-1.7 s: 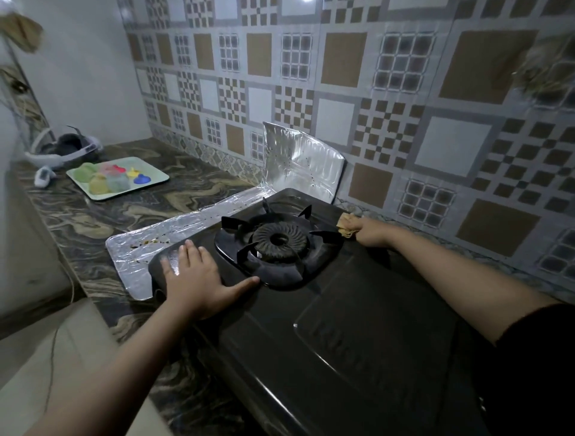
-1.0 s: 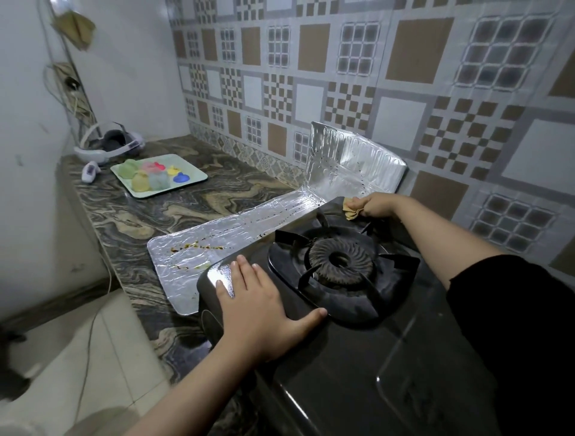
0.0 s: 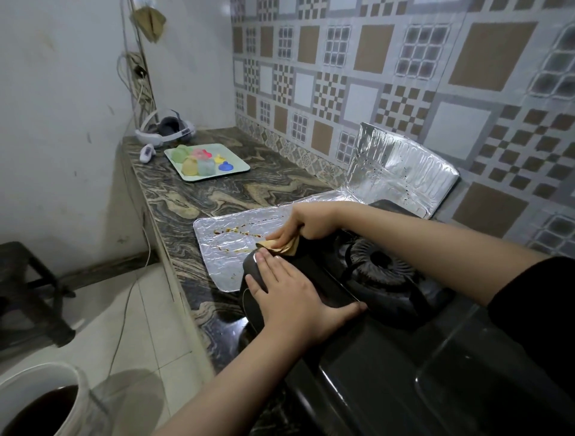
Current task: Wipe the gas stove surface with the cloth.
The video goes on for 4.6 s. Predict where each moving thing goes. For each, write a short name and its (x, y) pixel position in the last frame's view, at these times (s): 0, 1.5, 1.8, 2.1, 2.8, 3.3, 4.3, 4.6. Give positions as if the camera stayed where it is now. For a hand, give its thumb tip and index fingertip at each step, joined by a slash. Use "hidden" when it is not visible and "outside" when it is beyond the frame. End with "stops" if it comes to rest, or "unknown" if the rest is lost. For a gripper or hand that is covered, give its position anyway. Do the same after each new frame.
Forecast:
yellow-brown cloth: (281, 245) (366, 207) (379, 209) (408, 223) (488, 274) (500, 290) (382, 204) (347, 203)
right hand: (312, 230)/(276, 246) (386, 209)/(374, 216) (401, 208)/(383, 215) (438, 227)/(414, 231) (517, 279)/(489, 282) (501, 305)/(515, 295) (384, 207)/(391, 216) (344, 203)/(361, 212)

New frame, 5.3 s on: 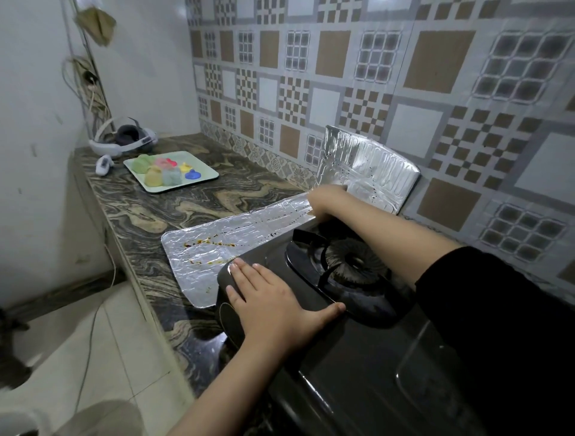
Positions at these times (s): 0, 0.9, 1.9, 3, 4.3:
yellow-brown cloth: hidden (290, 229) (239, 254) (257, 259) (481, 316)
left hand: (346, 303)/(252, 262) (345, 303)/(251, 261) (333, 312)/(236, 270) (337, 350)/(238, 269) (415, 372)/(371, 278)
right hand: (322, 215)/(318, 204) (288, 229)/(291, 229) (253, 253)/(251, 257) (284, 272)/(271, 276) (493, 312)/(463, 317)

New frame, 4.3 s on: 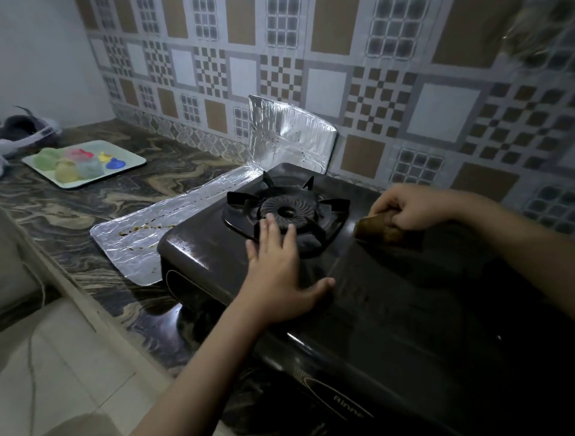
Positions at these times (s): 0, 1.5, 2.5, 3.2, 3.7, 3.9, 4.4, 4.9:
yellow-brown cloth: (377, 229) (386, 265) (486, 228) (444, 216) (415, 208) (376, 198) (322, 178) (357, 206)
left hand: (333, 279)/(294, 218) (383, 300)/(367, 251) (458, 305)/(419, 239) (459, 304)/(420, 239) (456, 302)/(418, 237) (438, 294)/(406, 236) (416, 287)/(380, 228) (416, 286)/(379, 229)
right hand: (385, 225)/(365, 233) (433, 275)/(377, 271) (529, 239)/(483, 234) (566, 261)/outside (431, 217)/(428, 216) (393, 208)/(386, 207) (344, 185)/(320, 184) (385, 218)/(349, 213)

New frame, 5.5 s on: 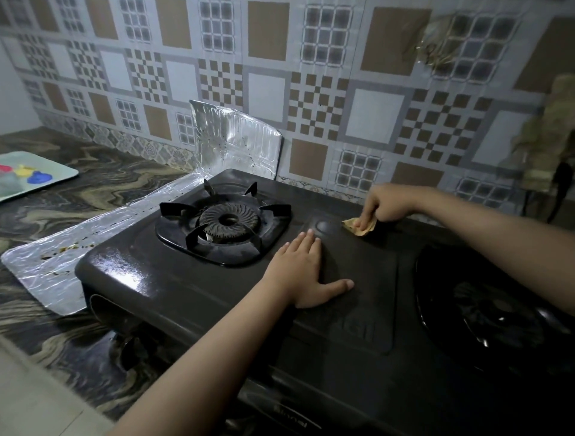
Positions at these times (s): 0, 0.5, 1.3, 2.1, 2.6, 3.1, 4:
yellow-brown cloth: (358, 227) (452, 236) (531, 262) outside outside outside (383, 303)
left hand: (350, 281)/(318, 230) (356, 284)/(318, 231) (358, 274)/(331, 241) (364, 279)/(330, 245) (365, 280)/(331, 246) (365, 283)/(331, 247) (347, 258)/(350, 274)
right hand: (382, 214)/(358, 228) (484, 243)/(449, 241) (563, 276)/(524, 264) outside outside outside/(525, 415) (407, 327)/(399, 278)

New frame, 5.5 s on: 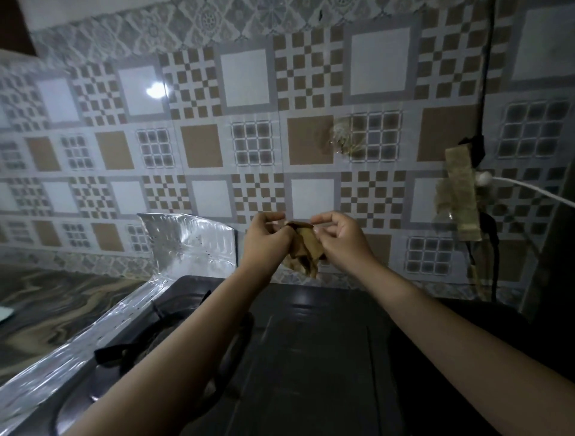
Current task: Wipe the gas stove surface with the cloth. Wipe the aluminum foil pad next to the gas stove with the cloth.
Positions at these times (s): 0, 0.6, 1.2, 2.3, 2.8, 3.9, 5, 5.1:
yellow-brown cloth: (304, 247) (149, 247) (20, 340) outside outside outside outside outside
aluminum foil pad: (133, 304) (133, 304) (133, 304) (122, 337) (129, 337) (130, 336) (122, 348) (117, 340)
left hand: (288, 231)/(283, 216) (123, 233)/(129, 227) outside outside outside outside outside outside
right hand: (314, 225)/(307, 220) (162, 246)/(152, 235) (22, 335)/(22, 335) outside/(4, 399) outside outside outside outside

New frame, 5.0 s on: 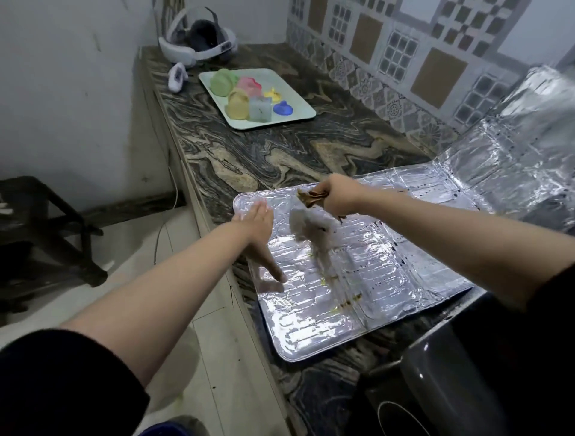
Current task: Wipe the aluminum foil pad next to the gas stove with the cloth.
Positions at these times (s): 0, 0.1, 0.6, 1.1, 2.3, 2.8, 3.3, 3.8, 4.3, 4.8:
yellow-brown cloth: (313, 198) (303, 200) (319, 269) (356, 348) (349, 317) (318, 192) (345, 262) (382, 310) (297, 185) (333, 248)
aluminum foil pad: (413, 232) (409, 218) (413, 223) (425, 228) (410, 216) (416, 204) (416, 212) (416, 215) (377, 202) (375, 200)
left hand: (285, 278)/(267, 203) (289, 292)/(272, 215) (290, 300)/(270, 215) (291, 299)/(269, 215) (291, 301)/(270, 216) (334, 275)/(305, 206) (334, 276)/(305, 206) (332, 276)/(305, 206) (288, 270)/(262, 202) (288, 268)/(261, 201)
right hand: (328, 202)/(310, 208) (317, 205)/(300, 198) (344, 279)/(317, 276) (374, 332)/(356, 350) (370, 286)/(352, 311) (334, 198)/(316, 190) (363, 270)/(349, 269) (399, 291)/(380, 306) (313, 191)/(298, 182) (357, 247)/(329, 246)

